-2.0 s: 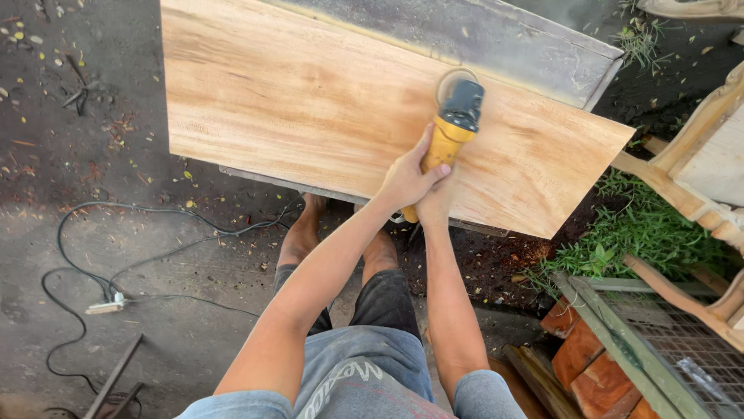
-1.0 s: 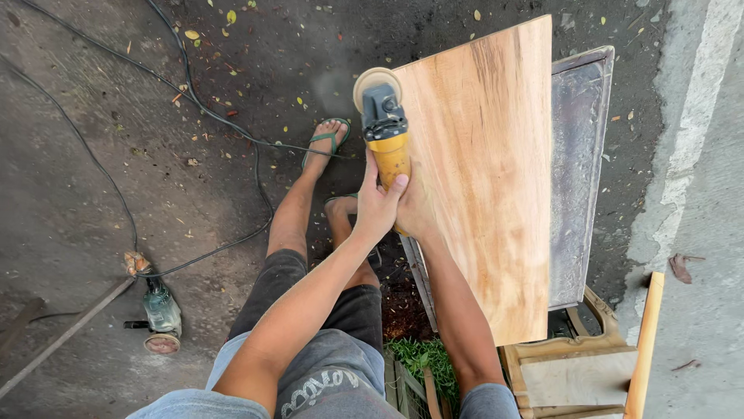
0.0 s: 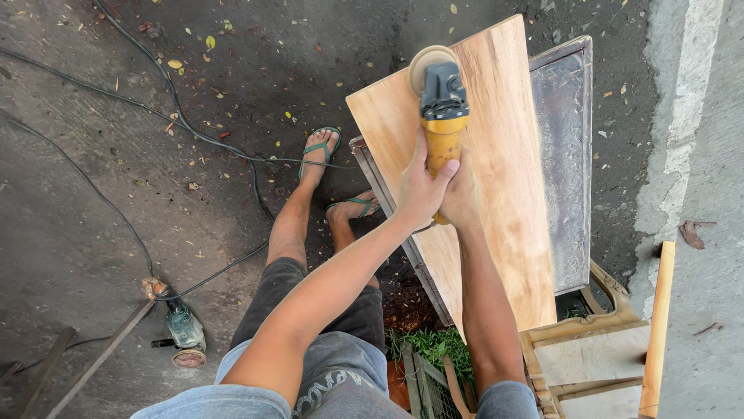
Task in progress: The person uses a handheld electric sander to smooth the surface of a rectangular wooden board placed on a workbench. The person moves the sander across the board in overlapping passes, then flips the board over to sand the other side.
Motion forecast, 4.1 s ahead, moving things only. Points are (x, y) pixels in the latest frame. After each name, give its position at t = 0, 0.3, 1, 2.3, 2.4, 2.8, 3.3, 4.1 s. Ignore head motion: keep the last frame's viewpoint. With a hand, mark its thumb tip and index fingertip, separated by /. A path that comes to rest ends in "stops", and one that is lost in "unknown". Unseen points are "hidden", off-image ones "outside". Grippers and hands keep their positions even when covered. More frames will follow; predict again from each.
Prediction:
yellow electric sander: (443, 126) (431, 133) (478, 109) (477, 133) (437, 140) (397, 161) (432, 204) (411, 211)
sander's black power cord: (244, 157) (244, 157) (244, 157) (244, 157) (244, 157) (244, 157) (248, 146) (123, 113)
left hand: (457, 161)/(421, 123) (445, 168)/(409, 134) (486, 148)/(454, 104) (479, 169)/(454, 118) (438, 178)/(411, 130) (393, 195)/(374, 145) (332, 282)/(331, 262) outside
right hand: (432, 164)/(449, 145) (419, 175)/(434, 155) (458, 150)/(475, 134) (448, 166)/(471, 145) (409, 177)/(434, 155) (367, 190)/(388, 174) (393, 225)/(414, 209) (380, 223)/(393, 208)

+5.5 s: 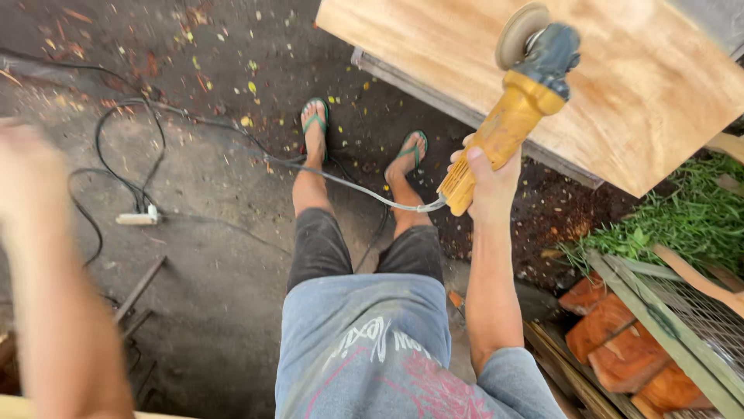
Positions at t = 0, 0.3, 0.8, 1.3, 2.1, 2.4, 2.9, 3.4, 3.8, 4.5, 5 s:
yellow electric sander: (515, 111) (431, 125) (380, 112) (358, 107) (438, 144) (483, 170) (507, 181) (393, 110) (435, 148) (532, 219) (511, 204)
left hand: (100, 124)/(97, 119) (393, 163)/(393, 134) (379, 145)/(359, 102) (361, 137)/(340, 99) (443, 175)/(422, 138) (486, 199)/(468, 162) (500, 209)/(489, 167) (401, 142)/(378, 107) (438, 180)/(419, 144) (530, 243)/(518, 207) (512, 233)/(499, 199)
right hand: (470, 152)/(488, 131) (400, 165)/(421, 141) (355, 151)/(375, 127) (336, 144)/(366, 120) (415, 176)/(445, 157) (458, 198)/(486, 182) (474, 201)/(497, 190) (378, 149)/(405, 122) (417, 181)/(448, 159) (507, 237)/(530, 228) (496, 232)/(523, 216)

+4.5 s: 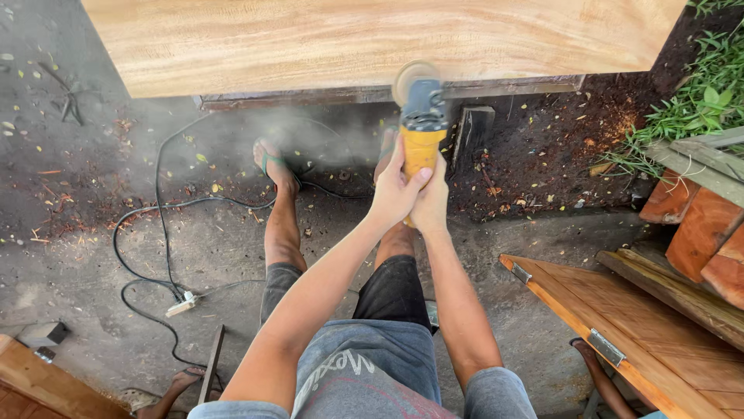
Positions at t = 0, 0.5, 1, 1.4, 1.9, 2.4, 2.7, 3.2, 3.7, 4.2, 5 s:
yellow electric sander: (421, 137) (372, 136) (473, 126) (421, 134) (460, 130) (516, 125) (350, 135) (161, 172) (116, 132) (107, 158) (87, 163)
left hand: (426, 169)/(399, 132) (390, 169)/(364, 136) (468, 163)/(440, 124) (438, 168)/(408, 134) (475, 162)/(451, 124) (514, 157)/(487, 112) (361, 169)/(327, 134) (172, 200)/(140, 174) (133, 169)/(109, 142) (124, 176)/(100, 154) (125, 183)/(109, 162)
right hand: (401, 174)/(430, 148) (370, 178)/(394, 143) (442, 165)/(471, 140) (415, 174)/(438, 141) (448, 167)/(473, 140) (484, 154)/(508, 136) (350, 179)/(370, 141) (184, 206)/(190, 165) (160, 174)/(166, 132) (131, 193)/(130, 151) (117, 203)/(113, 157)

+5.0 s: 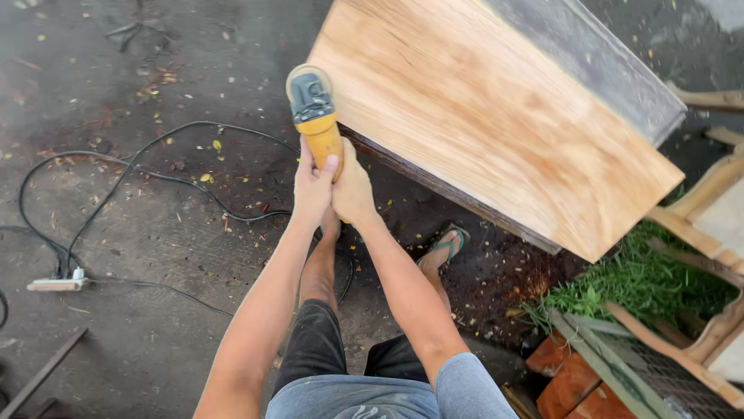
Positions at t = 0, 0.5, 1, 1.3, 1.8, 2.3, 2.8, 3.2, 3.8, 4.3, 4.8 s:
yellow electric sander: (319, 130) (465, 198) (421, 169) (469, 191) (532, 223) (415, 167) (331, 127) (461, 194) (498, 206) (432, 172) (341, 104)
left hand: (339, 163)/(316, 135) (469, 223)/(448, 189) (431, 198)/(415, 167) (472, 219)/(451, 186) (529, 248)/(515, 210) (420, 191)/(399, 158) (347, 154)/(328, 128) (466, 222)/(444, 190) (501, 229)/(483, 194) (438, 194)/(415, 163) (352, 127)/(328, 104)
right hand: (323, 173)/(346, 140) (444, 223)/(471, 205) (414, 204)/(437, 180) (453, 222)/(480, 201) (506, 241)/(526, 230) (394, 197)/(425, 176) (329, 164)/(360, 132) (443, 222)/(470, 204) (477, 229)/(499, 212) (414, 199)/(441, 181) (332, 142)/(361, 114)

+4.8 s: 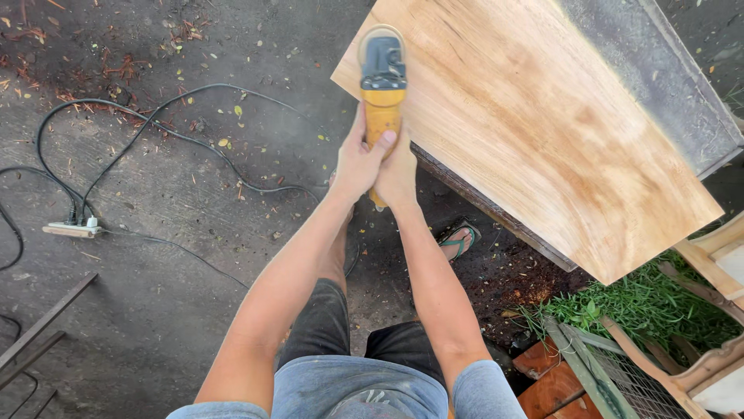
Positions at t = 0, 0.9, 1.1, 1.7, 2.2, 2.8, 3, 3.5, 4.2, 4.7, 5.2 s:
yellow electric sander: (382, 102) (476, 164) (514, 192) (413, 117) (489, 184) (518, 198) (461, 138) (384, 80) (534, 194) (539, 202) (541, 204)
left hand: (392, 133)/(367, 100) (483, 192)/(458, 154) (516, 219)/(496, 178) (420, 151)/(396, 115) (490, 213)/(470, 175) (515, 221)/(502, 181) (462, 168)/(441, 131) (398, 117)/(375, 84) (529, 215)/(512, 176) (542, 228)/(522, 191) (553, 237)/(538, 203)
right hand: (365, 145)/(402, 116) (451, 194)/(484, 175) (482, 214)/(512, 202) (392, 159)/(429, 134) (467, 213)/(499, 195) (491, 216)/(514, 204) (438, 172)/(467, 154) (378, 127)/(409, 96) (504, 208)/(522, 199) (515, 226)/(539, 213) (526, 236)/(547, 219)

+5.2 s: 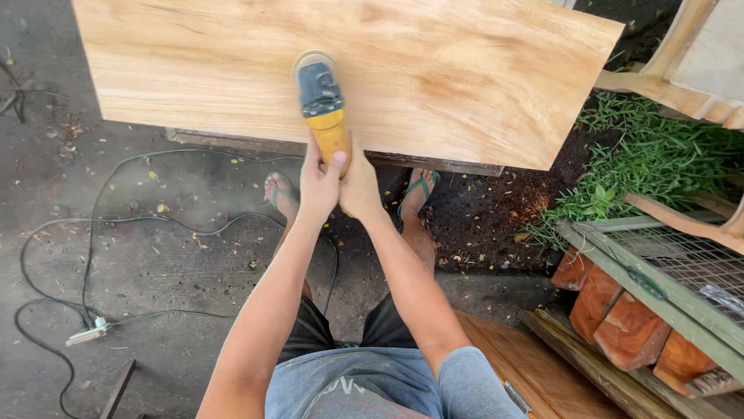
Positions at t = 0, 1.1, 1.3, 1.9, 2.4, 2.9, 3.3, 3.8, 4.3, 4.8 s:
yellow electric sander: (327, 125) (354, 117) (252, 120) (148, 95) (78, 79) (97, 69) (104, 57) (19, 20) (113, 43) (76, 35)
sander's black power cord: (192, 150) (286, 167) (171, 193) stops
left hand: (350, 153)/(327, 124) (227, 171)/(223, 135) (254, 160)/(234, 123) (160, 125)/(142, 103) (97, 104)/(81, 88) (112, 95)/(99, 76) (118, 88)/(105, 68) (47, 53)/(39, 36) (126, 73)/(114, 53) (98, 63)/(85, 44)
right hand: (336, 166)/(360, 137) (332, 157)/(351, 132) (245, 161)/(268, 132) (145, 141)/(163, 100) (71, 128)/(85, 77) (81, 117)/(97, 72) (102, 108)/(118, 63) (38, 80)/(60, 31) (102, 92)/(132, 47) (61, 82)/(89, 37)

